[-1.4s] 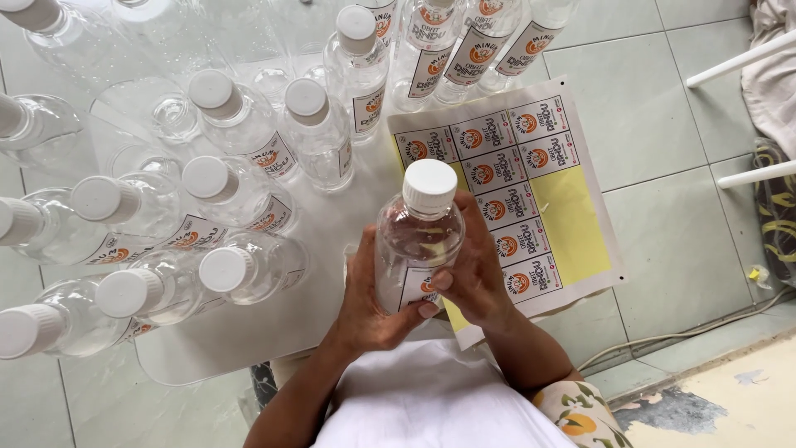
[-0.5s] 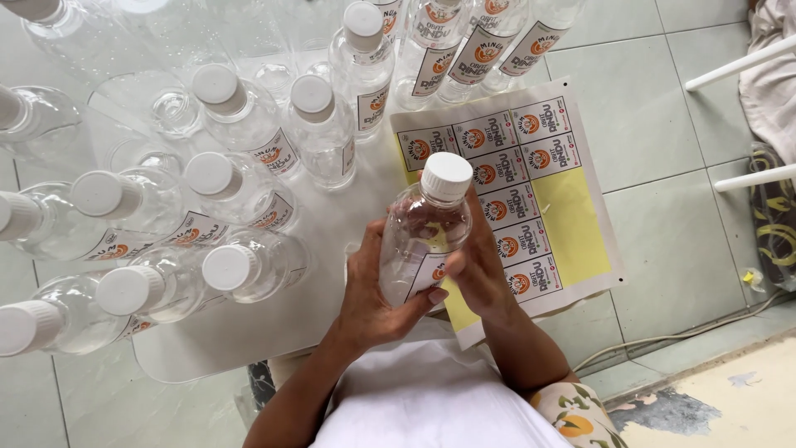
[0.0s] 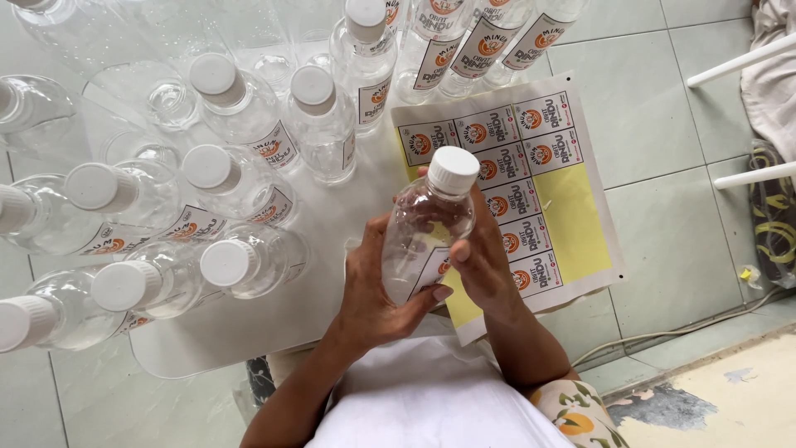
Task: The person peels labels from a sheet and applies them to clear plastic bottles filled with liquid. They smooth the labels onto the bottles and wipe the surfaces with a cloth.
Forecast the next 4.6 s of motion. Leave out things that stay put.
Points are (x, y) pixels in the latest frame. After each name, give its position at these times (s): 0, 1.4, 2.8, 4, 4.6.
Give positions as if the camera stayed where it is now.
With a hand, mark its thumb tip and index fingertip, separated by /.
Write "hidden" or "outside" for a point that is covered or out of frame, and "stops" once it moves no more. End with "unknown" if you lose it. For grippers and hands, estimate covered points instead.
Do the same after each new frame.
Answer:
clear labeled plastic bottle with white cap: (427, 231) (406, 215) (393, 216) (385, 238) (395, 238)
left hand: (445, 288)/(410, 220) (382, 279)/(389, 207) (384, 257)/(384, 210) (388, 277)/(382, 215) (400, 281)/(389, 214)
right hand: (464, 247)/(428, 169) (413, 255)/(466, 135) (398, 286)/(425, 181) (429, 285)/(421, 206) (458, 263)/(413, 203)

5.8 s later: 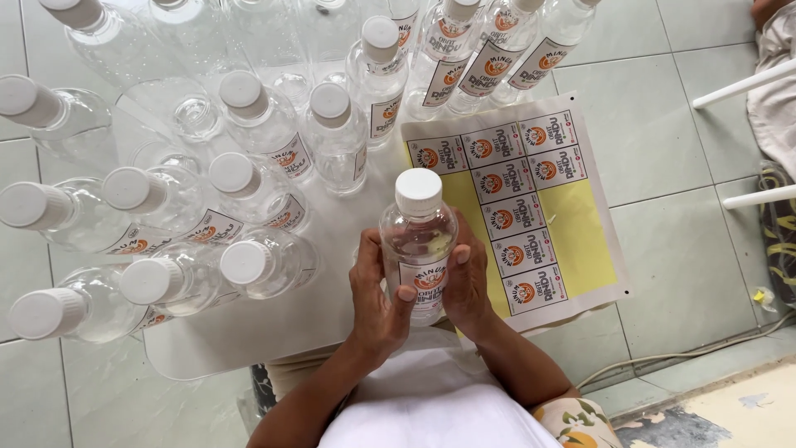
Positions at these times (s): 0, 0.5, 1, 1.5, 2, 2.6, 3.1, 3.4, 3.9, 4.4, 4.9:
clear labeled plastic bottle with white cap: (418, 246) (411, 248) (410, 252) (405, 252) (406, 250) (392, 241) (402, 234) (397, 233) (398, 227) (387, 223) (391, 221)
left hand: (403, 293)/(402, 241) (370, 282)/(407, 240) (355, 281)/(403, 247) (354, 272)/(406, 245) (354, 277)/(406, 242) (344, 262)/(402, 228) (366, 265)/(399, 228) (362, 264)/(395, 226) (359, 258)/(393, 216) (347, 251)/(385, 207) (360, 251)/(386, 205)
right hand: (470, 248)/(416, 223) (466, 259)/(415, 222) (479, 255)/(413, 225) (475, 246)/(405, 229) (474, 246)/(398, 226) (442, 249)/(392, 227) (457, 237)/(396, 210) (448, 242)/(399, 199) (446, 244)/(407, 192) (438, 243)/(413, 190) (442, 244)/(417, 193)

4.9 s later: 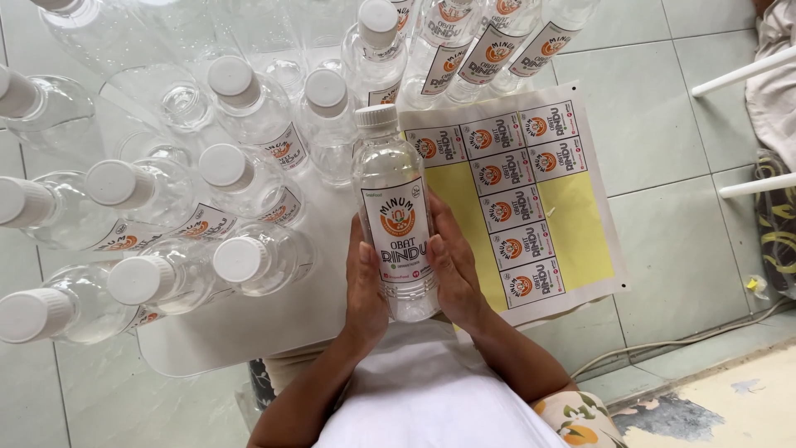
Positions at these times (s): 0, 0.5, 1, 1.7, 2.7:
clear labeled plastic bottle with white cap: (392, 214) (386, 215) (387, 215) (411, 219) (426, 234)
left hand: (360, 246)/(386, 198) (368, 252)/(376, 200) (381, 263)/(376, 199) (428, 277)/(397, 204) (436, 280)/(401, 208)
right hand: (444, 238)/(418, 185) (435, 255)/(416, 186) (398, 284)/(406, 188) (435, 255)/(414, 183) (435, 269)/(477, 162)

